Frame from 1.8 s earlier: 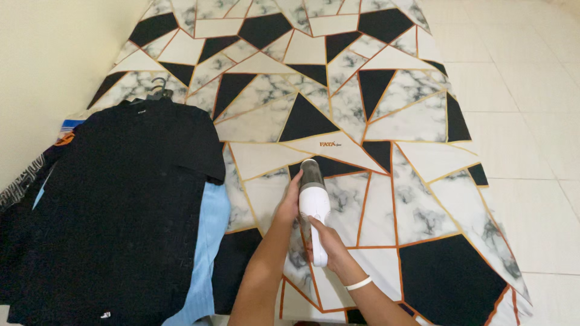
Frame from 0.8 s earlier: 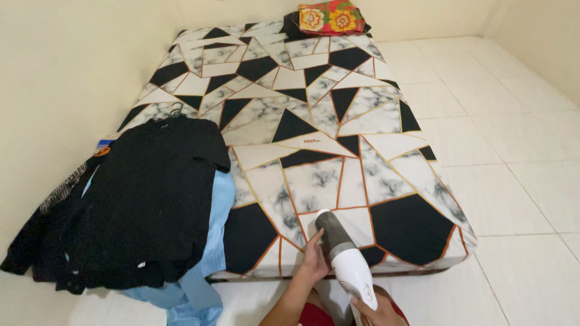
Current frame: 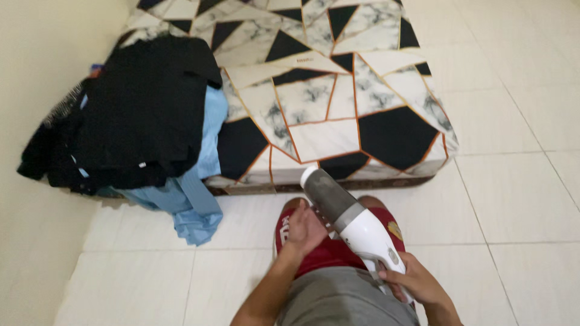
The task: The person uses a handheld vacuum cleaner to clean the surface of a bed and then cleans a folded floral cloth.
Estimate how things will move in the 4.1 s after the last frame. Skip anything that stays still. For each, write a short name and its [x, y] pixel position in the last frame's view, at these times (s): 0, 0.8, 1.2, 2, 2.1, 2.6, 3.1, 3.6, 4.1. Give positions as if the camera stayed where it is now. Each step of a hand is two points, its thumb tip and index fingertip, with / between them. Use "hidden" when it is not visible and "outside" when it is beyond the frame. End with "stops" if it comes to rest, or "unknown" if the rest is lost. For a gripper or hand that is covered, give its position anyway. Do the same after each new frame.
white handheld vacuum cleaner: [357, 226] [355, 229] [341, 212] [436, 250] [517, 250] outside outside outside outside
left hand: [299, 200]/[330, 198] [310, 197]/[328, 193] [281, 154]/[313, 159] [402, 116]/[442, 144] [468, 105]/[510, 138] outside outside outside outside
right hand: [381, 273]/[382, 274] [289, 201]/[290, 203] [244, 166]/[250, 170] outside outside outside outside outside outside

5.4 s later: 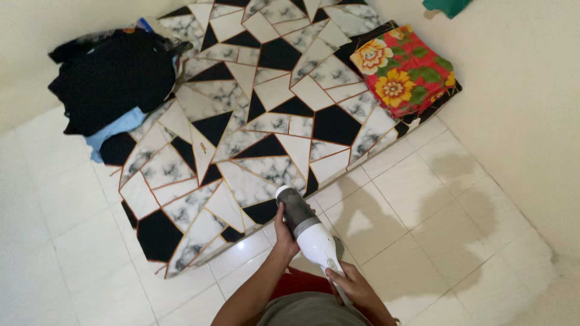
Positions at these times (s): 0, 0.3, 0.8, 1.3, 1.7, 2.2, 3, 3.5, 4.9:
white handheld vacuum cleaner: [313, 237] [334, 214] [339, 191] [330, 172] [326, 158] [346, 136] [338, 160] [330, 172] [323, 172]
left hand: [280, 203]/[303, 202] [295, 189]/[317, 185] [300, 174]/[320, 170] [292, 161]/[308, 158] [289, 151]/[305, 147] [309, 137]/[323, 132] [319, 151]/[329, 153] [314, 165]/[321, 166] [307, 157]/[318, 158]
right hand: [328, 266]/[326, 271] [354, 238]/[352, 246] [363, 207]/[364, 216] [352, 182]/[356, 189] [349, 167]/[351, 172] [366, 136]/[359, 139] [347, 164]/[351, 174] [339, 178]/[342, 185] [330, 186]/[330, 189]

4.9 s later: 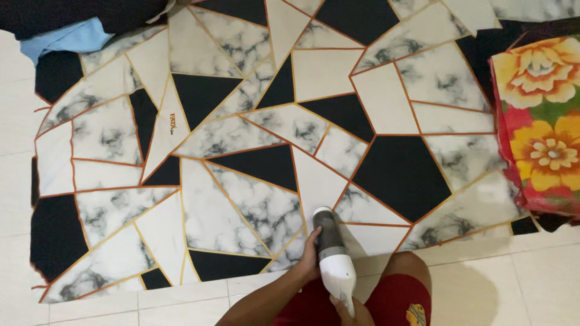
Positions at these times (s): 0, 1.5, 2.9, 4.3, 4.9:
white handheld vacuum cleaner: [335, 264] [339, 306] [337, 301] [331, 262] [327, 239]
left hand: [319, 227]/[339, 235] [321, 261]/[338, 261] [322, 254]/[337, 255] [315, 218]/[332, 225] [311, 198]/[328, 206]
right hand: [336, 297]/[335, 295] outside outside [328, 292]/[330, 296] [326, 267]/[326, 275]

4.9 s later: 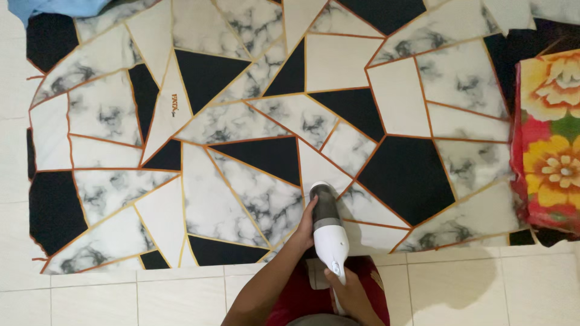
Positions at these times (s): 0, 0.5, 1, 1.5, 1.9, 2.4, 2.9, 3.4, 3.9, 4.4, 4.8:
white handheld vacuum cleaner: [330, 240] [326, 214] [325, 198] [323, 181] [320, 167] [319, 144] [313, 122] [312, 107] [312, 111] [312, 125] [311, 144]
left hand: [315, 196]/[333, 204] [312, 174]/[329, 182] [311, 158]/[329, 167] [308, 142]/[326, 149] [306, 131]/[322, 137] [304, 109]/[321, 116] [299, 87]/[315, 95] [297, 72]/[311, 78] [297, 75]/[314, 83] [298, 88]/[313, 98] [299, 106]/[315, 118]
right hand: [327, 270]/[326, 277] [325, 241]/[325, 251] [323, 223]/[322, 233] [320, 203]/[319, 211] [318, 190]/[320, 202] [315, 166]/[317, 176] [309, 140]/[315, 153] [307, 123]/[312, 137] [308, 128]/[314, 141] [305, 146]/[308, 159] [308, 164]/[311, 179]

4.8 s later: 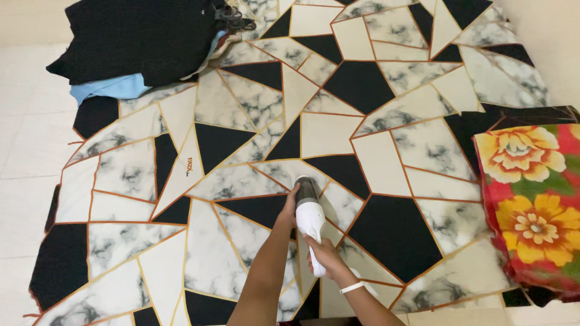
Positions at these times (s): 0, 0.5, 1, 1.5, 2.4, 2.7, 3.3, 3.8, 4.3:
white handheld vacuum cleaner: [309, 216] [312, 235] [315, 249] [318, 276] outside outside outside outside outside
left hand: [299, 183]/[313, 194] [302, 199]/[315, 209] [303, 212]/[318, 222] [307, 232]/[322, 241] [310, 290]/[325, 299] [311, 301]/[329, 311] [313, 319]/[329, 325] outside outside
right hand: [305, 235]/[309, 249] [309, 255]/[311, 267] [311, 275]/[314, 285] [314, 305]/[318, 320] outside outside outside outside outside

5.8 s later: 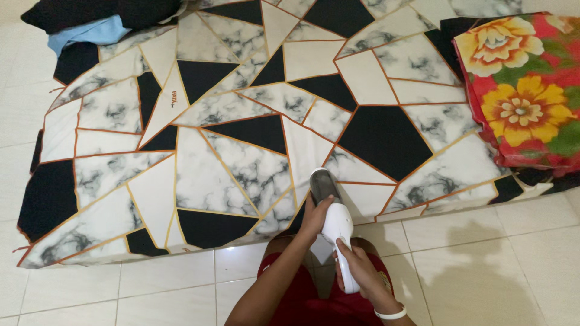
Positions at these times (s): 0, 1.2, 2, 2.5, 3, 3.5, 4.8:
white handheld vacuum cleaner: [334, 220] [324, 186] [324, 183] [322, 180] [319, 161] [316, 142] [309, 109]
left hand: [331, 197]/[320, 187] [321, 204]/[307, 195] [328, 215]/[328, 212] [329, 205]/[333, 208] [324, 181]/[332, 185] [320, 154]/[331, 165] [314, 113]/[324, 124]
right hand: [340, 239]/[335, 257] [333, 200]/[325, 217] [328, 211]/[333, 205] [329, 153]/[336, 151] [322, 139]/[330, 138] [319, 121]/[325, 124] [310, 90]/[307, 100]

